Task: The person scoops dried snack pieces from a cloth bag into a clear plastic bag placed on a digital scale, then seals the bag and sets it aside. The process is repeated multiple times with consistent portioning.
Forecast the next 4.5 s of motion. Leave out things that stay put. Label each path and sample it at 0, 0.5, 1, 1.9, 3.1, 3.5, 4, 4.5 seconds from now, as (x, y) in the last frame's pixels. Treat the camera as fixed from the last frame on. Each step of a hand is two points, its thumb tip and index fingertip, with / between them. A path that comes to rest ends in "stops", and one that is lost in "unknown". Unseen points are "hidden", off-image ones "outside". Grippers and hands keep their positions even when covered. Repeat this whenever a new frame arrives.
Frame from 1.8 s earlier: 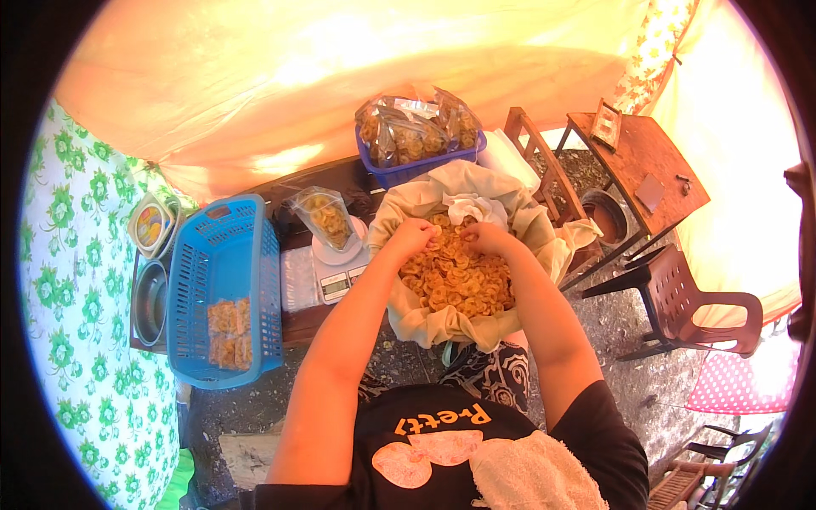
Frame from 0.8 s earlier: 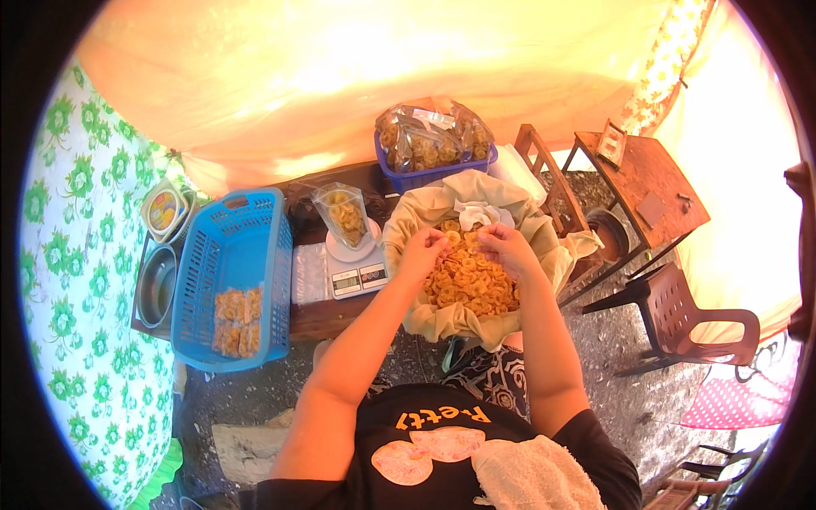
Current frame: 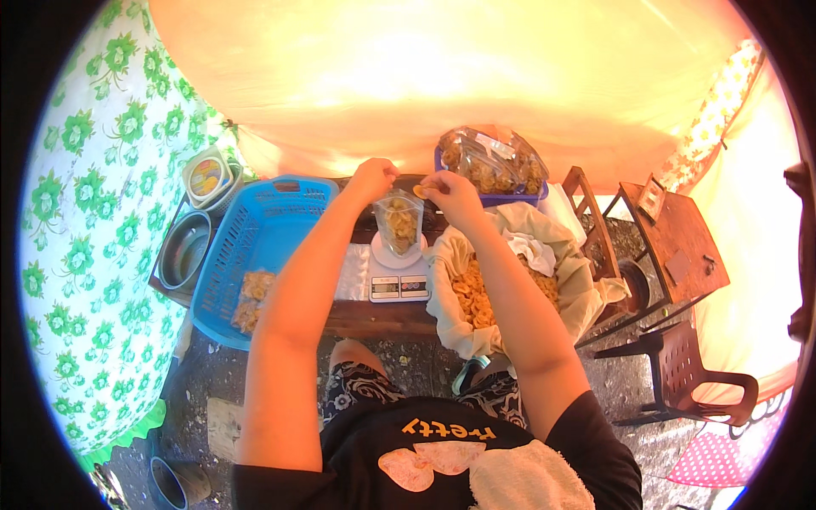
left hand: (392, 179)/(395, 175) (394, 185)/(400, 174) (470, 257)/(473, 251) (496, 287)/(499, 280) (477, 279)/(481, 275) (468, 269)/(476, 262) (460, 265)/(462, 261) (458, 262)/(464, 258)
right hand: (423, 191)/(427, 187) (418, 186)/(416, 180) (499, 276)/(521, 261) (517, 290)/(508, 273) (522, 302)/(521, 299) (515, 284)/(509, 279) (498, 286)/(494, 277) (493, 279)/(492, 276)

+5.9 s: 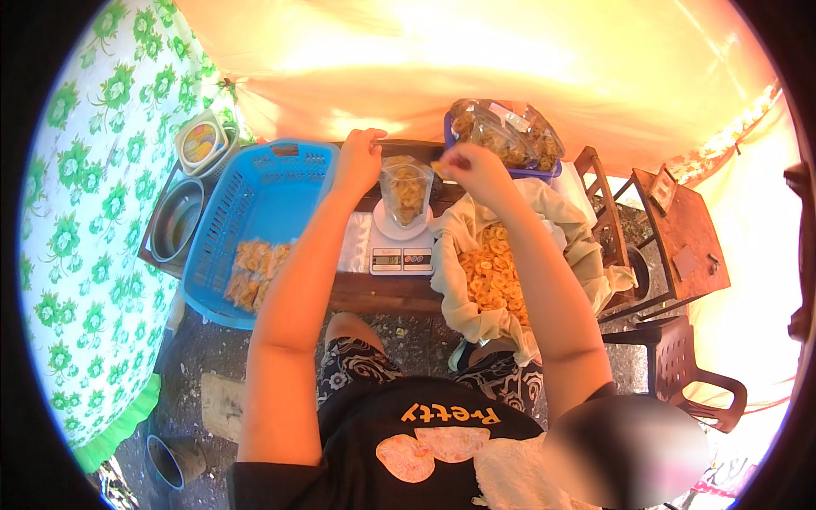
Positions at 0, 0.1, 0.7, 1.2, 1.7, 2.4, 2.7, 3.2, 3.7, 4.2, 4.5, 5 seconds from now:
yellow banana chip: (437, 167) (412, 155) (415, 158) hidden hidden hidden hidden hidden hidden hidden hidden hidden
yellow banana chip: hidden hidden hidden hidden (497, 260) (498, 240) (498, 246) (506, 243) (501, 240) (498, 243) (472, 236) hidden
left hand: (378, 147)/(382, 134) (369, 154)/(373, 139) (375, 165)/(378, 148) (477, 234)/(484, 229) (464, 260)/(470, 253) (492, 248)/(498, 233) (497, 250)/(505, 237) (501, 253)/(506, 233) (494, 251)/(499, 240) (493, 251)/(494, 228) (472, 236)/(474, 224) (471, 234)/(476, 225)
right hand: (444, 170)/(448, 167) (419, 158)/(422, 152) (420, 156)/(420, 152) (483, 294)/(482, 283) (502, 263)/(499, 262) (503, 247)/(502, 234) (503, 247)/(499, 234) (503, 252)/(508, 233) (502, 246)/(504, 232) (509, 248)/(506, 233) (523, 264)/(516, 263) (500, 240)/(502, 243)

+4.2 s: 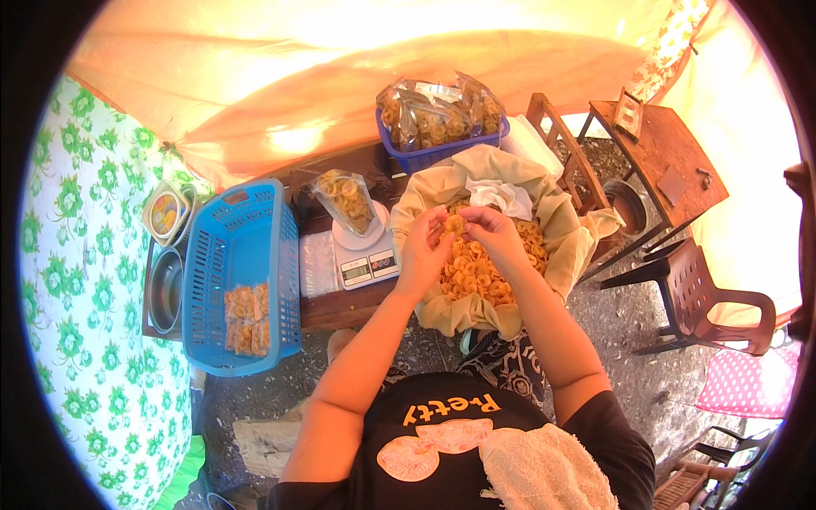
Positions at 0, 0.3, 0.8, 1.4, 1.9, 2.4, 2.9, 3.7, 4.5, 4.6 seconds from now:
yellow banana chip: (454, 224) (428, 225) hidden hidden hidden hidden hidden hidden hidden hidden
left hand: (451, 234)/(445, 211) (428, 225)/(428, 212) (427, 223)/(430, 213) (425, 219)/(427, 209) (413, 214)/(413, 202) (318, 213)/(298, 199) (324, 214)/(306, 194) (320, 216)/(305, 200) (316, 209)/(303, 194) (316, 209)/(303, 194)
right hand: (468, 226)/(460, 212) (493, 236)/(485, 237) (467, 217)/(471, 219) (460, 219)/(465, 213) (426, 185)/(430, 183) (359, 155)/(361, 149) (472, 216)/(469, 207) (463, 201)/(462, 199) (431, 187)/(434, 184) (443, 198)/(446, 196)

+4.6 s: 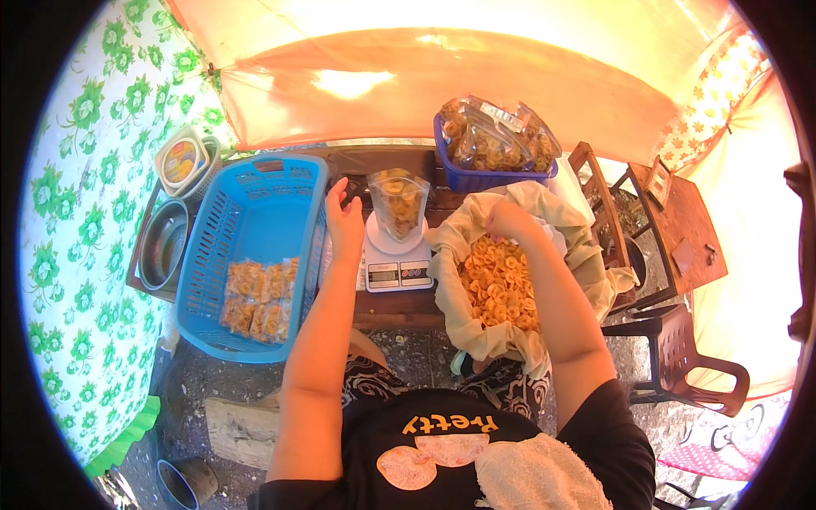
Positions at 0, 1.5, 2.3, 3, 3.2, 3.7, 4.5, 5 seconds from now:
yellow banana chip: hidden hidden hidden (516, 272) (516, 273) (517, 261) (471, 231) (473, 248)
left hand: (358, 200)/(348, 180) (363, 191)/(359, 173) (505, 253)/(503, 237) (516, 269)/(517, 267) (517, 275)/(515, 272) (513, 273)/(518, 265) (470, 233)/(477, 226) (466, 249)/(475, 241)
right hand: (483, 221)/(485, 219) (476, 273)/(482, 256) (532, 258)/(525, 252) (540, 264)/(535, 243) (544, 267)/(542, 244) (528, 279)/(522, 265) (494, 295)/(489, 286) (494, 302)/(493, 294)

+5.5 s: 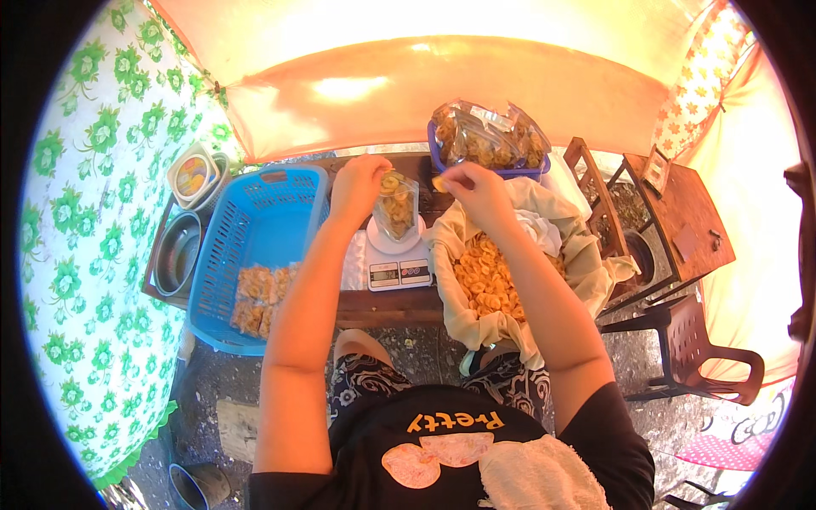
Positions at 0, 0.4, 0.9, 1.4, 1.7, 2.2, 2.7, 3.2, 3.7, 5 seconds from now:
yellow banana chip: (439, 184) (399, 175) hidden hidden hidden hidden hidden hidden hidden hidden
yellow banana chip: hidden hidden hidden hidden hidden hidden hidden (491, 266) (487, 258) (395, 172)
yellow banana chip: hidden hidden hidden hidden hidden hidden hidden hidden (527, 253) (430, 181)
left hand: (381, 169)/(385, 163) (358, 176)/(362, 163) (425, 226)/(430, 215) (458, 254)/(464, 246) (456, 254)/(464, 246) (459, 257)/(466, 249) (478, 266)/(484, 256) (485, 279)/(491, 266) (489, 255)/(490, 255) (394, 170)/(398, 159)
right hand: (447, 185)/(447, 181) (407, 168)/(406, 163) (463, 268)/(473, 256) (457, 281)/(458, 258) (457, 280)/(452, 256) (515, 290)/(508, 261) (535, 278)/(529, 272) (522, 280)/(522, 274) (526, 256)/(524, 256) (439, 182)/(442, 177)

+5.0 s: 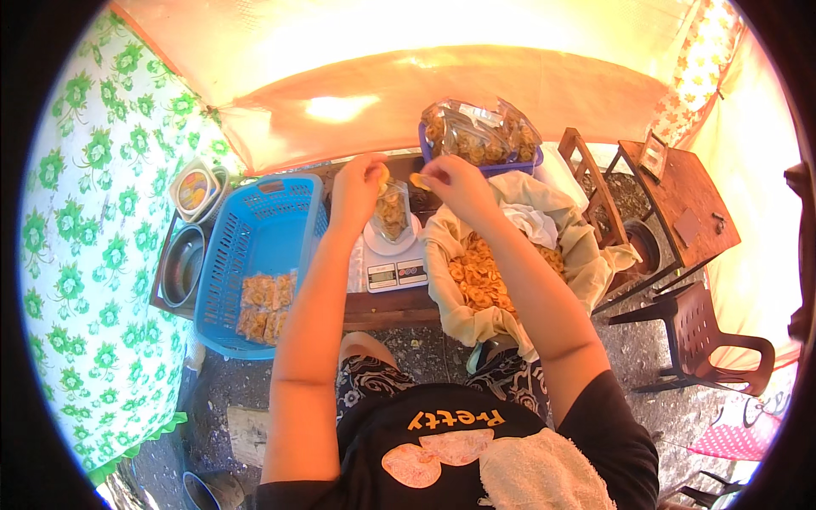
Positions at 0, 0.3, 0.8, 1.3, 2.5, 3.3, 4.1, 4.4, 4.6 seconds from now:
yellow banana chip: (418, 181) (383, 176) hidden hidden hidden hidden hidden hidden hidden
yellow banana chip: hidden hidden hidden (518, 245) (394, 167) hidden hidden hidden hidden
left hand: (383, 173)/(387, 162) (368, 171)/(374, 162) (416, 195)/(421, 186) (504, 250)/(507, 242) (373, 171)/(371, 166) (338, 187)/(336, 178) (399, 211)/(404, 202) (462, 270)/(465, 267) (465, 277)/(465, 273)
right hand: (427, 182)/(430, 177) (389, 173)/(391, 169) (509, 242)/(507, 240) (527, 250)/(516, 242) (403, 167)/(398, 157) (437, 187)/(434, 175) (484, 287)/(481, 277) (518, 269)/(513, 261) (525, 263)/(518, 256)

